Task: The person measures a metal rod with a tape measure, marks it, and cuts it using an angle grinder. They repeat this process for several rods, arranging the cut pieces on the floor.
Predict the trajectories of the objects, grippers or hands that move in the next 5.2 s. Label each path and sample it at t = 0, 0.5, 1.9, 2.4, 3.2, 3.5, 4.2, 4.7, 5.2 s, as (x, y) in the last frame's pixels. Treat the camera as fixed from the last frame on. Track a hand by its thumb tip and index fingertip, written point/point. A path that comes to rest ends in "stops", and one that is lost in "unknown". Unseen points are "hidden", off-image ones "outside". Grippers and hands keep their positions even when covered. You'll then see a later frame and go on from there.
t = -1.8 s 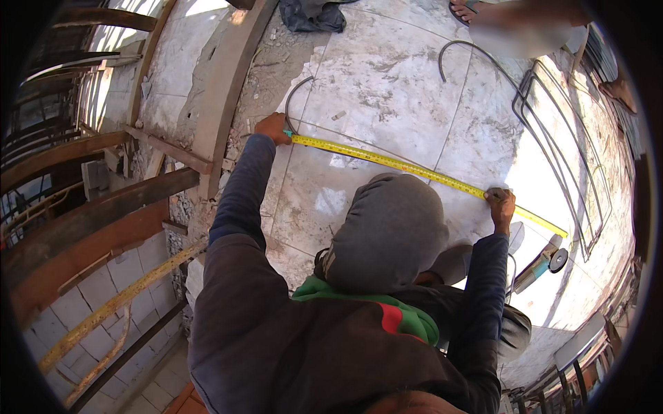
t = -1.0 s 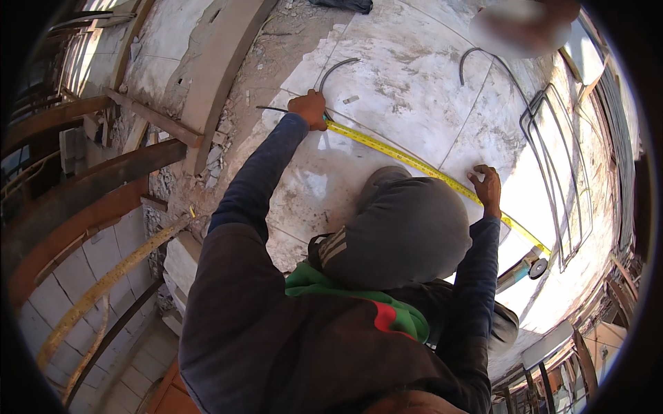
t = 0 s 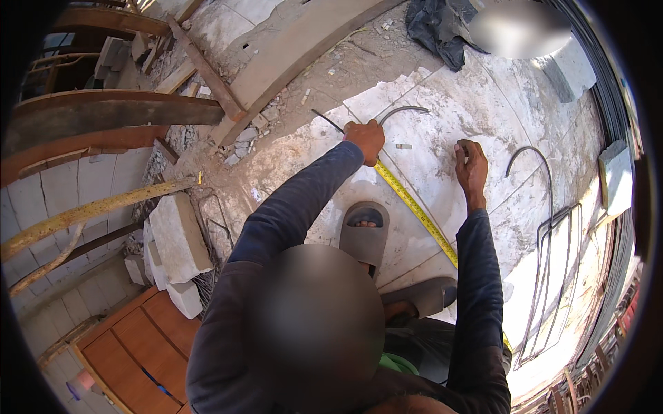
teal tape measure with yellow blade: (371, 155) (359, 148) (360, 150) (366, 146) (367, 147) (364, 145) (363, 146) (363, 149) (359, 157)
small gray marking stone: hidden hidden (361, 83) (513, 209) (496, 234) (468, 272) (427, 209) (412, 198) (411, 201)
left hand: (367, 160)/(372, 137) (381, 156)/(379, 139) (380, 158)/(380, 146) (372, 154)/(369, 125) (369, 153)/(368, 124) (365, 153)/(367, 123) (363, 154)/(366, 124) (367, 155)/(368, 125) (362, 157)/(366, 127)
right hand: (458, 146)/(459, 145) (363, 75)/(360, 67) (364, 82)/(358, 75) (511, 210)/(513, 206) (492, 235)/(494, 230) (467, 271)/(469, 268) (423, 211)/(426, 207) (408, 197)/(410, 192) (408, 199)/(409, 194)

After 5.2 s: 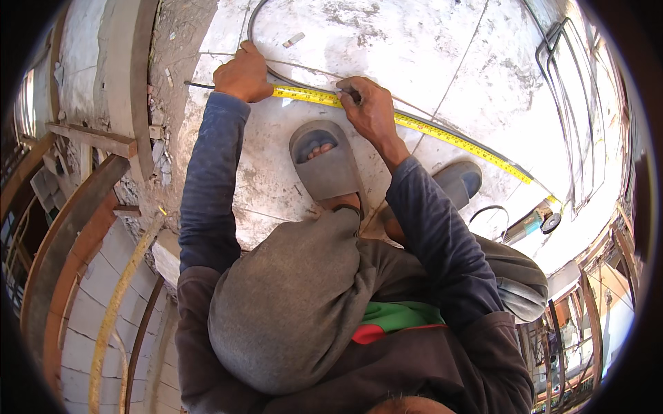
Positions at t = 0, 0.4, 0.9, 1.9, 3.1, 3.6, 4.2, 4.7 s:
teal tape measure with yellow blade: (261, 87) (264, 86) (267, 86) (272, 86) (268, 86) (296, 112) (338, 112) (241, 92)
small gray marking stone: (348, 94) (346, 93) (344, 92) (343, 87) (345, 82) (410, 137) hidden hidden
left hand: (264, 85)/(245, 53) (265, 85)/(246, 52) (272, 81)/(244, 53) (269, 77)/(246, 52) (269, 81)/(246, 51) (301, 115)/(296, 101) (369, 135)/(334, 83) (282, 90)/(214, 78)
right hand: (343, 94)/(342, 88) (340, 92)/(335, 88) (340, 91)/(335, 88) (339, 88)/(334, 86) (337, 84)/(337, 72) (407, 140)/(415, 138) (392, 108)/(391, 94) (394, 122)/(391, 102)

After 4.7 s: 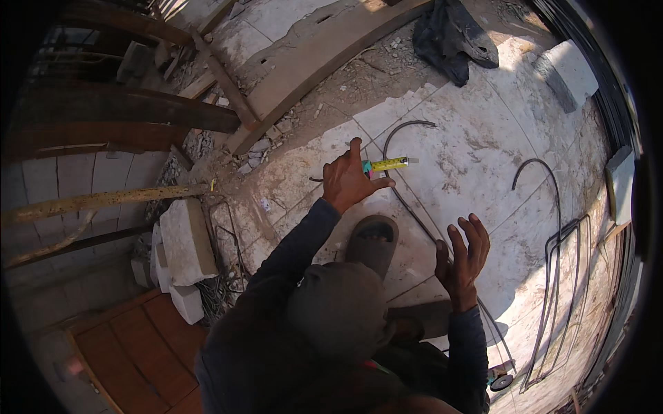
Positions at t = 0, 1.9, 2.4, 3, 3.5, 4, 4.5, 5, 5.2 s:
teal tape measure with yellow blade: (366, 168) (327, 156) (325, 154) (346, 141) (454, 158) (462, 161) stops
left hand: (390, 185)/(357, 145) (335, 180)/(323, 142) (336, 177)/(324, 142) (350, 158)/(340, 120) (438, 165)/(467, 146) (423, 173)/(434, 152) (387, 286)/(418, 263) (295, 381)/(329, 348) (271, 389)/(286, 340)
right hand: (445, 240)/(453, 226) (487, 206)/(492, 189) (498, 214)/(498, 195) (539, 317)/(547, 304) (489, 399)/(493, 400) (491, 385)/(506, 383) (471, 411)/(487, 404) outside outside

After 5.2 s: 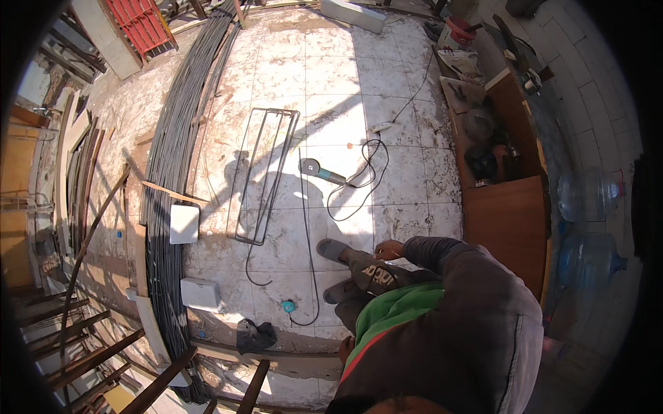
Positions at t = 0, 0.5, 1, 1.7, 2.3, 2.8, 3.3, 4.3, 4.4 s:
left hand: (352, 336)/(349, 334) (316, 328)/(309, 323) (357, 310)/(361, 310) (373, 247)/(366, 251) (388, 202)/(380, 210) (376, 101)/(371, 105) (375, 59)/(372, 60) outside outside
right hand: (376, 262)/(380, 257) (400, 284)/(401, 279) (424, 284)/(424, 283) (481, 215)/(479, 212) (472, 169)/(471, 172) (468, 132)/(468, 133) (456, 84)/(457, 88) (460, 37)/(460, 37) (457, 31)/(458, 31)

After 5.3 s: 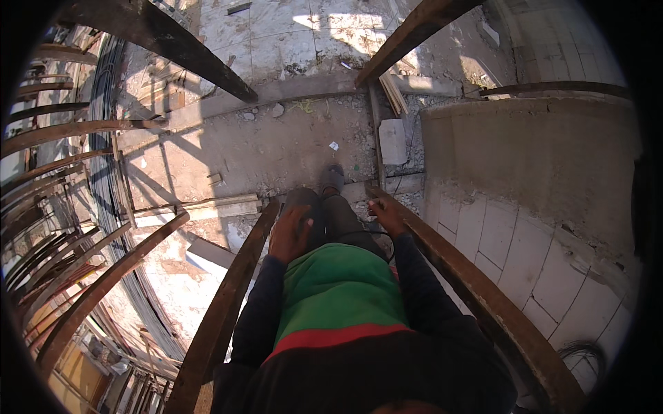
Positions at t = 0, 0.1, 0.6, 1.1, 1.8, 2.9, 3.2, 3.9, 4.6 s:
short wooden block: hidden hidden hidden outside outside outside outside outside (250, 104)
left hand: (310, 223)/(307, 209) (301, 195)/(298, 180) (279, 85)/(273, 82) (274, 37)/(268, 51) (318, 12)/(303, 33) outside/(329, 17) (288, 9)/(287, 23) (349, 36)/(352, 42) (358, 118)/(359, 123)
right hand: (370, 203)/(370, 205) (371, 180)/(370, 183) (343, 54)/(346, 57) (364, 2)/(368, 6) outside outside outside outside (257, 34)/(248, 29)

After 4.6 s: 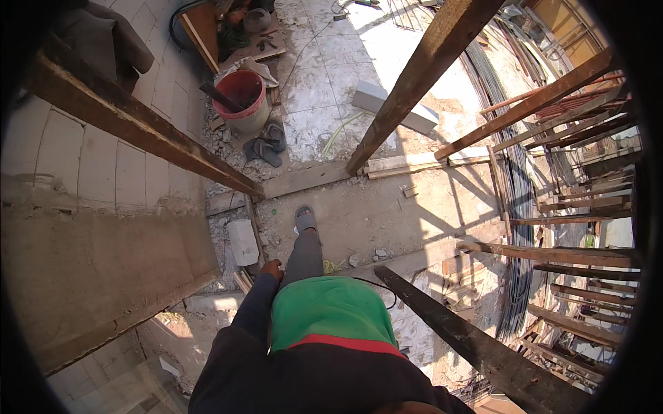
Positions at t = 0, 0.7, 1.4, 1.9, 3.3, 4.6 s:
short wooden block: (382, 273) (330, 109) (374, 72) (376, 52) outside outside
left hand: (281, 269)/(279, 264) (219, 161)/(212, 151) (244, 102)/(237, 110) outside outside outside
right hand: (382, 335)/(390, 339) (331, 117)/(348, 114) (371, 72)/(385, 82) (373, 49)/(384, 61) outside outside

